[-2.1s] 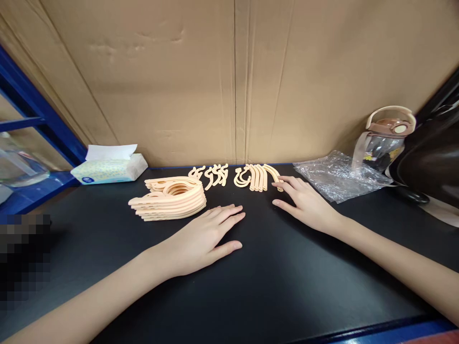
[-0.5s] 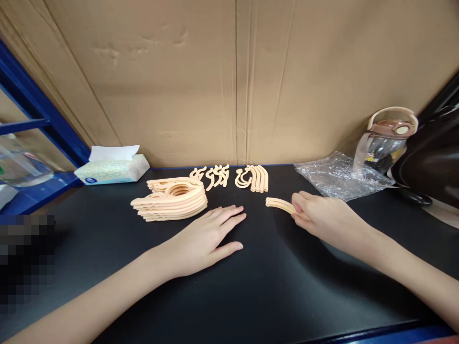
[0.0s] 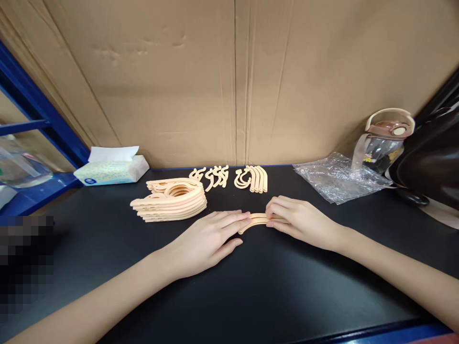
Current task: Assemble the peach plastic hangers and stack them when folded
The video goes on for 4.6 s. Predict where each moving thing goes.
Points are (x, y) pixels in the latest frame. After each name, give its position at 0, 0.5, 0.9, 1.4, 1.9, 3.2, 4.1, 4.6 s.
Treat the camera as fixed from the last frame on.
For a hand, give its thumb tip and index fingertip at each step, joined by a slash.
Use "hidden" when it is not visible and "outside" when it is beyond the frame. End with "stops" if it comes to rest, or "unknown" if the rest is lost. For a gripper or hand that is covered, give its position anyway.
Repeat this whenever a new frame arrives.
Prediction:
long curved peach hanger arm: (260, 222) (255, 227) (250, 235) (250, 238) (249, 244) stops
long curved peach hanger arm: (260, 216) (255, 220) (252, 228) (251, 232) (250, 237) stops
left hand: (241, 241)/(256, 222) (236, 232)/(240, 230) (227, 239)/(235, 242) (226, 247)/(245, 238) (226, 255)/(244, 242) (233, 242)/(241, 238) (234, 195)/(231, 193) (235, 194)/(229, 194)
right hand: (269, 222)/(271, 224) (270, 230)/(263, 229) (270, 243)/(262, 234) (270, 250)/(261, 237) (270, 254)/(261, 239) (270, 260)/(262, 240) (272, 255)/(265, 240) (272, 250)/(264, 238)

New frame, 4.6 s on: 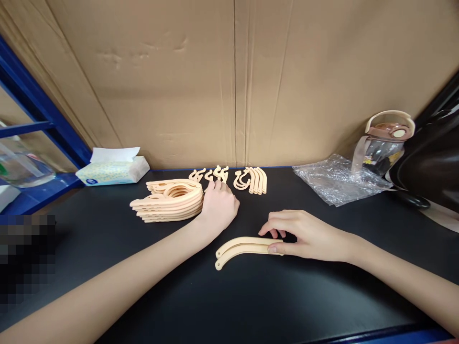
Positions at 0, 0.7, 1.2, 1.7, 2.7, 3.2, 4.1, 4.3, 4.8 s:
pair of short S-shaped peach hanger ends: (223, 176) (228, 178) (231, 200) (243, 215) (239, 217) (243, 217) (252, 218) (259, 219) (264, 216)
left hand: (233, 195)/(227, 196) (233, 201)/(229, 202) (220, 225)/(225, 224) (211, 237)/(233, 244) (207, 234)/(229, 233) (209, 234)/(229, 231) (218, 237)/(241, 230) (224, 240)/(248, 230) (238, 238)/(252, 222)
right hand: (268, 252)/(261, 239) (269, 252)/(262, 239) (269, 250)/(262, 238) (265, 231)/(253, 209) (262, 236)/(251, 210) (266, 226)/(251, 211) (270, 219)/(262, 216) (274, 212)/(273, 217) (279, 208)/(282, 214)

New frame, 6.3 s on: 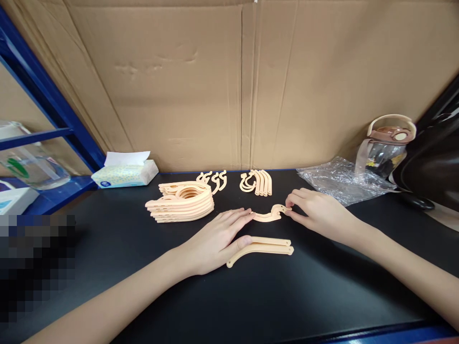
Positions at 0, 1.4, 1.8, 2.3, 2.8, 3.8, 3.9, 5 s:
peach plastic hanger hook: (243, 183) (243, 183) (248, 183) (248, 180) (244, 200) (237, 216) (236, 219) (232, 219)
left hand: (253, 240)/(256, 217) (247, 205)/(248, 207) (243, 194)/(243, 193) (251, 187)/(251, 191) (238, 215)/(244, 215) unknown
right hand: (287, 208)/(291, 212) (280, 232)/(278, 235) (282, 232)/(279, 236) (283, 231)/(280, 235) (283, 229)/(280, 232) stops

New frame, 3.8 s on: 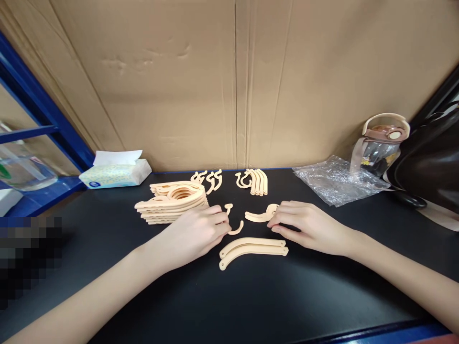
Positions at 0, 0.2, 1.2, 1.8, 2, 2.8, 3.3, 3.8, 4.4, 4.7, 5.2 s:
peach plastic hanger hook: (230, 218) (229, 221) (225, 221) (226, 220) (228, 221) (231, 222) (231, 221) (232, 218) (242, 214) (251, 228) (256, 218)
right hand: (274, 228)/(272, 232) (274, 228)/(273, 231) (274, 229)/(273, 234) (274, 230)/(272, 235) (274, 227)/(272, 231) (274, 218)/(269, 218) (275, 216)/(269, 215) (274, 218)/(267, 218) (278, 225)/(256, 219) (283, 232)/(254, 226) (281, 228)/(265, 233)

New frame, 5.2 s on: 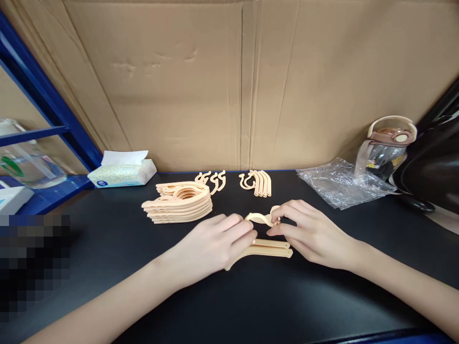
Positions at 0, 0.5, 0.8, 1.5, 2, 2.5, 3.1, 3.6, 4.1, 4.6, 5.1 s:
long curved peach hanger arm: (258, 251) (258, 251) (258, 251) (258, 251) (256, 253) (262, 258) (272, 243) (256, 254) (224, 250) (237, 247) (216, 235)
peach plastic hanger hook: (261, 219) (262, 226) (267, 234) (276, 213) (275, 211) (274, 210) (278, 207) (278, 208) (280, 214) (290, 210) (281, 205)
left hand: (244, 238)/(253, 235) (245, 239)/(254, 231) (245, 245)/(259, 234) (244, 261)/(230, 237) (240, 272)/(220, 258) (242, 270)/(228, 265) (241, 226)/(237, 232) (240, 212)/(237, 215) (238, 209)/(242, 212) (246, 230)/(255, 232) (253, 245)/(232, 252)
right hand: (285, 229)/(270, 235) (277, 256)/(259, 243) (277, 274)/(257, 237) (277, 247)/(278, 227) (276, 242)/(273, 225) (275, 242)/(270, 221) (275, 237)/(277, 222) (276, 239)/(271, 220) (279, 256)/(280, 226) (277, 233)/(282, 228) (284, 216)/(272, 218)

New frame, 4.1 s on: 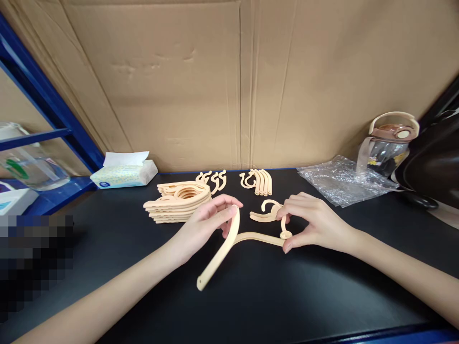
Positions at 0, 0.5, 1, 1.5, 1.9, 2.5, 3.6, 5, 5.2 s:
long curved peach hanger arm: (225, 247) (238, 244) (217, 233) (221, 236) (220, 237) (221, 237) (229, 237) (240, 237) (238, 235)
peach plastic hanger hook: (280, 211) (290, 207) (282, 203) (286, 202) (280, 202) (279, 201) (278, 202) (272, 215) (274, 211)
left hand: (239, 207)/(242, 210) (247, 228)/(256, 230) (254, 242)/(233, 250) (251, 244)/(236, 249) (251, 244)/(239, 249) (251, 245)/(238, 250) (246, 239)/(247, 238) (257, 248)/(262, 238) (255, 245)/(261, 237)
right hand: (281, 253)/(281, 224) (278, 231)/(283, 225) (284, 213)/(272, 215) (288, 213)/(272, 216) (285, 216)/(275, 224) (283, 212)/(276, 212) (278, 205)/(278, 212) (272, 220)/(269, 217) (274, 215)/(271, 213)

